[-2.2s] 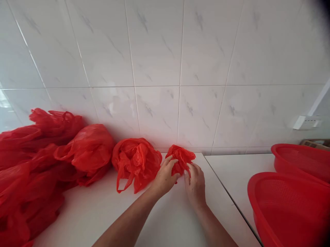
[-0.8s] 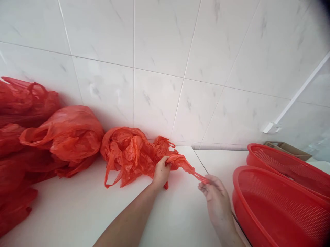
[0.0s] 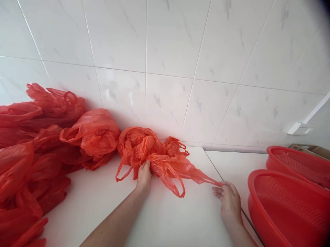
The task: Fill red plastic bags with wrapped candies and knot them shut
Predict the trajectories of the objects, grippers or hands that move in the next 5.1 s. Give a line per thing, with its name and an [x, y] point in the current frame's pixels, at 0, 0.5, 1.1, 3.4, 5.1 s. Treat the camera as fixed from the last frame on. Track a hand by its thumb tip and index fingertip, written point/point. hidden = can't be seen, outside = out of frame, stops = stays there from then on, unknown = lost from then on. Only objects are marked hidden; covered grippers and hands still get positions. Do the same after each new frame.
red plastic bag: [174, 169] [175, 182] [192, 185] [185, 211] [191, 202]
left hand: [150, 159]/[153, 159] [161, 162]/[164, 165] [196, 215]/[192, 176] unknown
right hand: [221, 185]/[221, 182] [189, 193]/[188, 181] [204, 182]/[204, 184] [207, 191]/[196, 186] unknown

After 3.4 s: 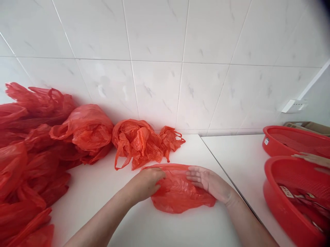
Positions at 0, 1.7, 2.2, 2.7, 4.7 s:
red plastic bag: [179, 190] [185, 183] [186, 182] [186, 182] [189, 184]
handful of dark red wrapped candies: [299, 200] hidden hidden hidden [179, 186]

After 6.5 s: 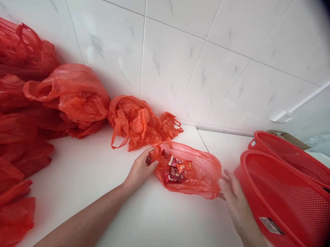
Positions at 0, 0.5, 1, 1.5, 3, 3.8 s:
red plastic bag: [188, 171] [197, 154] [191, 142] [199, 150] [188, 170] [189, 161]
handful of dark red wrapped candies: [173, 172] [172, 167] [171, 161] [170, 154] hidden hidden
left hand: [157, 161]/[157, 150] [151, 129]/[150, 133] [151, 118]/[149, 126] [165, 124]/[162, 121] [176, 145]/[176, 151] [174, 167]/[175, 171]
right hand: [217, 180]/[222, 169] [234, 149]/[227, 143] [226, 129]/[226, 129] [237, 123]/[236, 128] [187, 154]/[179, 145] [192, 138]/[191, 134]

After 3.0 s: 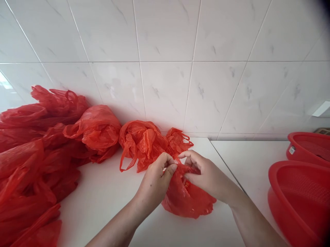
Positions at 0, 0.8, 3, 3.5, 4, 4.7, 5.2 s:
red plastic bag: [187, 193] [190, 182] [77, 201] [74, 192] stops
red plastic bag: [177, 141] [177, 141] [177, 141] [177, 141] [186, 155] [200, 157] [174, 170]
left hand: [174, 165]/[173, 171] [172, 189]/[172, 195] [97, 206]/[107, 186] [147, 179]/[150, 173] [158, 162]/[162, 158] [177, 159]/[175, 149] [166, 168]/[164, 157]
right hand: [187, 173]/[179, 164] [196, 154]/[195, 149] unknown

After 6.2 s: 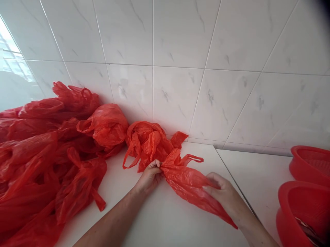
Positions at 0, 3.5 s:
red plastic bag: [188, 184] [201, 218]
right hand: [203, 186]/[203, 187] [207, 192]/[204, 195]

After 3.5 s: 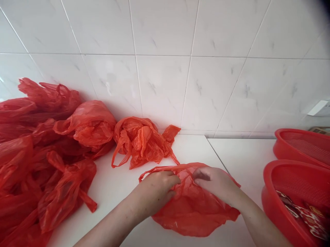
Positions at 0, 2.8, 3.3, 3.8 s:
red plastic bag: [191, 204] [181, 184] [182, 184] [185, 184]
handful of red and brown wrapped candies: [304, 216] hidden hidden [299, 178]

